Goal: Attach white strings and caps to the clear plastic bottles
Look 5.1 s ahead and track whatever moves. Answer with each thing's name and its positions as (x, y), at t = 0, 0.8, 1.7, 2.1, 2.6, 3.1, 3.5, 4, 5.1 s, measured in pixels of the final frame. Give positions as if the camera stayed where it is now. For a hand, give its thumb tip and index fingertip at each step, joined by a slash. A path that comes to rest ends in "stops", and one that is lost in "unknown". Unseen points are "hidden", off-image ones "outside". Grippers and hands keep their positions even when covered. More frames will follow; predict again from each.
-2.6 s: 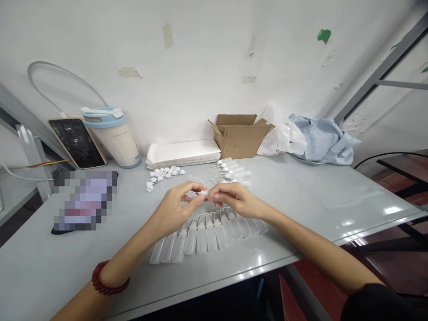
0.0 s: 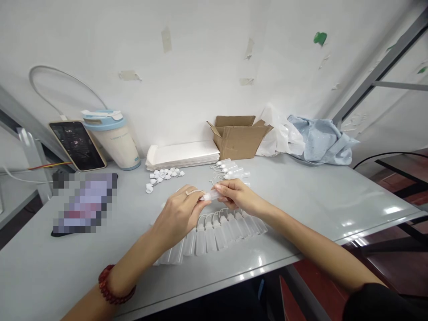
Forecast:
clear plastic bottle with string: (212, 194) (232, 171) (234, 177) (234, 177) hidden hidden hidden hidden hidden
small white cap: (202, 198) (223, 170) (225, 175) (225, 175) hidden hidden hidden hidden hidden
clear plastic bottle with string: (188, 210) (188, 210) (193, 197) (201, 187) (211, 185) (206, 194) (210, 195) (212, 198) (210, 193)
small white cap: hidden hidden hidden hidden (197, 188) (198, 191) (201, 193) (202, 196) (201, 192)
left hand: (206, 200)/(207, 202) (182, 180)/(188, 177) (188, 182)/(191, 180) (188, 180)/(191, 180) (201, 186)/(199, 185) (204, 190)/(205, 194) (205, 195)/(204, 194) (208, 195)/(207, 202) (205, 191)/(205, 199)
right hand: (213, 185)/(220, 198) (226, 173)/(223, 170) (196, 218)/(191, 210) (207, 196)/(203, 196) (213, 188)/(218, 186) (210, 197)/(214, 197) (211, 192)/(214, 195) (211, 192)/(215, 196) (210, 192)/(209, 195)

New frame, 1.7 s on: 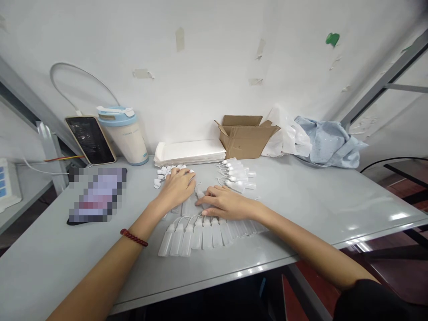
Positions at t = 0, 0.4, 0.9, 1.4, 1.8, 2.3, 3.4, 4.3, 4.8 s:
clear plastic bottle with string: (200, 193) (209, 184) (219, 182) (214, 191) (217, 192) (219, 195) (217, 190) stops
small white cap: hidden hidden (204, 184) (206, 188) (209, 189) (210, 192) (209, 188) (211, 189) (211, 192)
left hand: (195, 179)/(197, 177) (195, 177)/(197, 177) (209, 183)/(206, 182) (212, 187)/(212, 191) (213, 191)/(211, 191) (216, 192)/(215, 199) (213, 188)/(212, 196) (215, 190)/(213, 202) (216, 193)/(211, 206)
right hand: (203, 213)/(197, 206) (214, 193)/(210, 193) (221, 185)/(225, 184) (218, 193)/(221, 194) (219, 189)/(221, 193) (219, 189)/(222, 193) (218, 189)/(216, 192) (221, 186)/(218, 192) (221, 186)/(232, 201)

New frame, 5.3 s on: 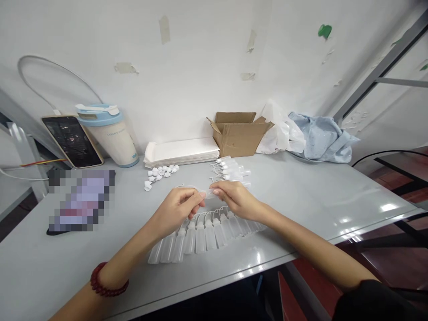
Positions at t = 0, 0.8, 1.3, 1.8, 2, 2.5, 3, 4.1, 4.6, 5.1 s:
clear plastic bottle with string: (211, 193) (217, 193) (215, 194) (233, 162) (233, 164) hidden hidden hidden hidden hidden
small white cap: (202, 193) (208, 196) (205, 197) (224, 161) (224, 164) hidden hidden hidden hidden hidden
clear plastic bottle with string: hidden hidden hidden (179, 207) (179, 207) (179, 207) (182, 210) (202, 189) (204, 192) (204, 199)
small white cap: hidden hidden hidden hidden (148, 186) (156, 188) (169, 187) (189, 175) (195, 179) (195, 185)
left hand: (206, 193)/(199, 213) (208, 198)/(202, 211) (211, 199)/(206, 208) (157, 178)/(159, 178) (146, 183)/(148, 178) (155, 189)/(157, 186) (155, 192)/(169, 181) (189, 176)/(187, 173) (196, 180)/(194, 176) (200, 185)/(199, 186)
right hand: (214, 189)/(211, 197) (213, 180)/(223, 197) (215, 182)/(219, 200) (231, 161)/(229, 161) (233, 163)/(229, 161) (220, 174)/(215, 171) (194, 208)/(174, 213) (204, 197)/(205, 197) (207, 194)/(210, 194) (207, 197)/(208, 195)

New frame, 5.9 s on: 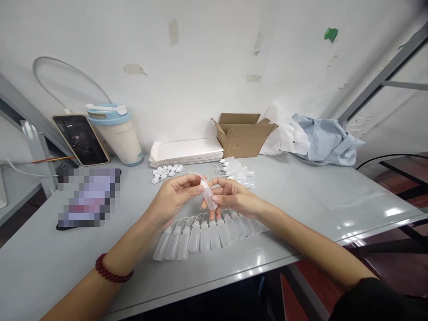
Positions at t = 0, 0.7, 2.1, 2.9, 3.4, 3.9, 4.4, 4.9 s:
clear plastic bottle with string: (210, 198) (209, 194) (212, 186) (213, 186) (213, 190) (229, 166) (234, 166) (233, 166)
small white cap: (203, 184) (204, 185) (204, 187) (204, 186) (204, 190) (222, 166) (225, 169) (225, 169)
left hand: (206, 186)/(206, 183) (208, 186)/(206, 186) (209, 184)/(204, 201) (208, 182)/(205, 202) (209, 192)/(197, 208) (184, 181)/(184, 178) (157, 181)/(162, 178) (160, 184)/(164, 184)
right hand: (210, 198)/(206, 191) (207, 205)/(208, 196) (212, 188)/(209, 187) (213, 186)/(208, 185) (214, 183)/(225, 194) (227, 164)/(224, 167) (235, 162)/(228, 160) (236, 162)/(228, 158)

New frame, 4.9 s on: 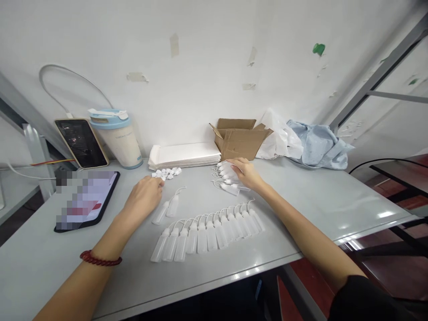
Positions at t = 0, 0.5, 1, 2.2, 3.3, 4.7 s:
clear plastic bottle with string: (173, 207) (173, 207) (173, 209) (213, 178) (214, 194) (214, 195)
small white cap: hidden (162, 182) (172, 178) (195, 186) (202, 191) (202, 194)
left hand: (159, 187)/(163, 186) (163, 184)/(165, 180) (177, 180)/(177, 176) (198, 187)/(195, 183) (206, 193)/(204, 190) (209, 197)/(207, 197)
right hand: (233, 165)/(225, 161) (221, 173)/(214, 170) (184, 209)/(172, 206) (211, 185)/(216, 184) (212, 186)/(215, 185) (209, 185)/(214, 188)

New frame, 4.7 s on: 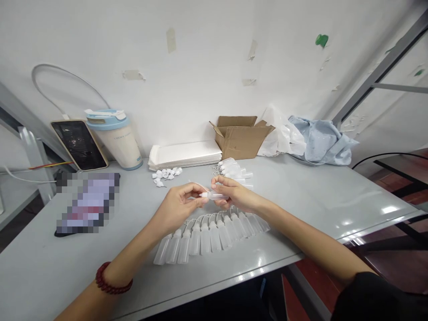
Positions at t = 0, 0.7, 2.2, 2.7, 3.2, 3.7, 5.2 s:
clear plastic bottle with string: (216, 195) (211, 191) (212, 188) (212, 190) (212, 189) (213, 191) (233, 171)
small white cap: (204, 194) (200, 192) (202, 189) (203, 192) (203, 191) (203, 193) (223, 170)
left hand: (212, 198)/(210, 197) (208, 196)/(207, 195) (209, 191)/(207, 199) (207, 195)/(203, 208) (207, 187)/(205, 209) (207, 195)/(200, 211) (155, 185)/(159, 182)
right hand: (211, 185)/(216, 188) (207, 193)/(208, 193) (212, 185)/(209, 188) (212, 185)/(212, 192) (210, 189)/(208, 191) (212, 185)/(221, 196) (226, 167)/(221, 166)

